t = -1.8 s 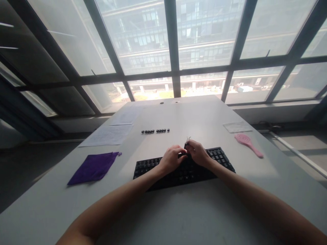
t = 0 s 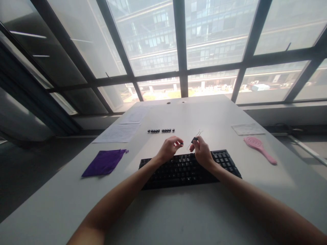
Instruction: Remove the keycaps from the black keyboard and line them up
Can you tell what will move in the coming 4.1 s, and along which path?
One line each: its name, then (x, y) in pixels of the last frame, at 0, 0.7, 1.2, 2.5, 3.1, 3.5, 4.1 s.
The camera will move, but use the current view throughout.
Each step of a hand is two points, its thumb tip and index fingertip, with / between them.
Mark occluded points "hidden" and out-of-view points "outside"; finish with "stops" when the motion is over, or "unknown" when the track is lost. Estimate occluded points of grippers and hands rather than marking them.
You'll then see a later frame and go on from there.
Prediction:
wire keycap puller: (195, 140) (193, 140) (192, 140) (193, 144) (192, 146) (194, 147) (196, 144)
black keycap: (181, 144) (176, 131) stops
left hand: (182, 144)/(183, 143) (177, 132)/(178, 133) (176, 130)/(177, 130) (188, 155)/(193, 153) (189, 155)/(192, 155) (192, 156)/(192, 155) (192, 154)/(192, 151)
right hand: (194, 140)/(193, 144) (192, 142)/(192, 146) (192, 142)/(191, 147) (194, 145)/(194, 149) (193, 147)/(193, 151) (194, 148)/(194, 153) (196, 145)/(194, 149)

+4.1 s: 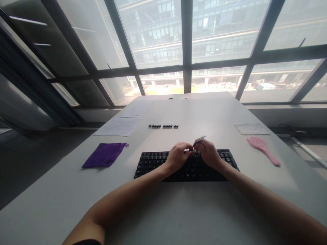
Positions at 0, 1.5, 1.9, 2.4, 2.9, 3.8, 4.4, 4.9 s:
wire keycap puller: (197, 142) (199, 139) (199, 139) (198, 139) (201, 137) (198, 145) (203, 140) (203, 139)
black keycap: (192, 149) (187, 139) (182, 126) stops
left hand: (193, 152)/(193, 148) (189, 140)/(189, 137) (182, 127)/(183, 126) (180, 128)/(181, 125) (184, 122)/(188, 121) (198, 154)/(197, 152) (199, 149)/(201, 149) (198, 150)/(196, 146)
right hand: (197, 143)/(195, 147) (197, 139)/(197, 144) (197, 140)/(197, 145) (197, 141)/(197, 146) (200, 138)/(200, 143) (199, 146)/(197, 150) (203, 141)/(202, 146) (202, 142)/(199, 144)

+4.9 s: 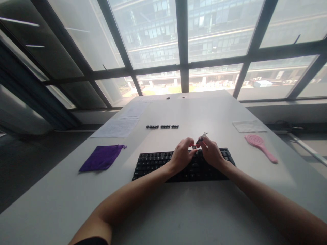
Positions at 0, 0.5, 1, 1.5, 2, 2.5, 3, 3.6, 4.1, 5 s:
wire keycap puller: (201, 139) (202, 137) (203, 136) (204, 135) (204, 135) (208, 133) (210, 134) (201, 140) (202, 146) (208, 138)
black keycap: (194, 147) (196, 148) (182, 124) (180, 124) stops
black keycap: hidden hidden hidden hidden hidden hidden hidden hidden (201, 153) (202, 146)
left hand: (196, 150)/(194, 146) (197, 151)/(200, 148) (183, 126)/(184, 123) (181, 127)/(182, 123) (181, 127)/(182, 122) (181, 123)/(182, 119) (196, 149)/(202, 149) (193, 151)/(199, 152) (199, 155)/(200, 154) (199, 150)/(205, 147)
right hand: (200, 142)/(197, 144) (201, 139)/(200, 142) (202, 137)/(202, 141) (202, 136)/(202, 141) (202, 136)/(202, 141) (207, 133)/(205, 137) (209, 135)/(208, 140) (201, 141)/(201, 146) (202, 147)/(200, 151) (206, 139)/(206, 142)

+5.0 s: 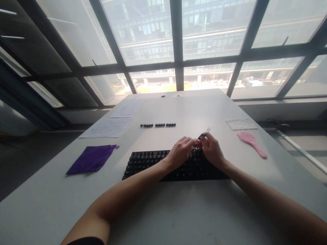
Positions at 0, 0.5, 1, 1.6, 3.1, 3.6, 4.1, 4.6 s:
black keycap: (197, 144) (182, 124) stops
black keycap: hidden hidden hidden hidden (199, 148) (198, 145) (200, 144) (184, 122)
left hand: (194, 148)/(200, 145) (181, 125)/(182, 123) (179, 126)/(181, 124) (180, 121)/(182, 118) (198, 151)/(197, 152) (199, 148)/(201, 143) (199, 145)/(200, 143) (183, 124)/(184, 123)
right hand: (201, 137)/(200, 140) (202, 135)/(202, 140) (201, 136)/(201, 140) (205, 135)/(203, 137) (201, 143)/(200, 148) (203, 140)/(202, 143) (206, 135)/(205, 139) (205, 136)/(205, 140)

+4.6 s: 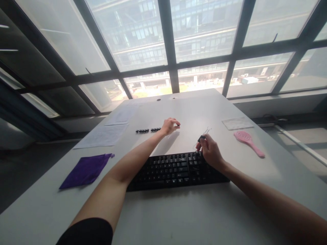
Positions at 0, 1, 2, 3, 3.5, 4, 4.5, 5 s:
black keycap: hidden hidden (198, 153) (198, 151) (199, 148) (200, 148) (184, 126) (180, 126)
left hand: (179, 127)/(180, 126) (178, 128)/(179, 122) (195, 155)/(198, 155) (197, 153)/(198, 155) (199, 150)/(200, 150) (199, 152)/(202, 147) (185, 128)/(186, 126) (181, 128)/(183, 126)
right hand: (200, 139)/(200, 143) (201, 138)/(201, 143) (199, 145)/(199, 150) (200, 145)/(200, 151) (203, 143)/(202, 146) (204, 140)/(203, 143) stops

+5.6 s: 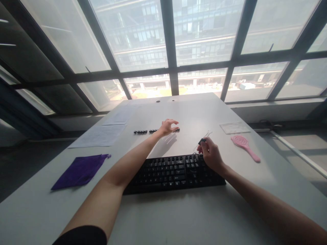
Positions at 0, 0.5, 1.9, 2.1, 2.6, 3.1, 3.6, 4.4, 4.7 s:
wire keycap puller: (203, 140) (203, 137) (115, 170) (115, 175) (120, 168) (119, 169) (121, 165) (130, 156) (132, 156)
black keycap: hidden hidden hidden hidden (117, 179) (116, 179) (116, 176) (118, 163) (130, 139)
left hand: (178, 128)/(178, 124) (134, 153)/(139, 152) (119, 182)/(121, 181) (119, 182)/(120, 183) (120, 181)/(124, 178) (120, 180)/(123, 179) (120, 178)/(121, 175) (119, 163)/(120, 160) (132, 140)/(131, 138)
right hand: (201, 142)/(201, 146) (201, 137)/(201, 141) (117, 174)/(116, 178) (119, 179)/(116, 184) (121, 172)/(121, 178) (119, 172)/(119, 179) (121, 168)/(120, 174) (130, 156)/(129, 161) (130, 156)/(130, 162)

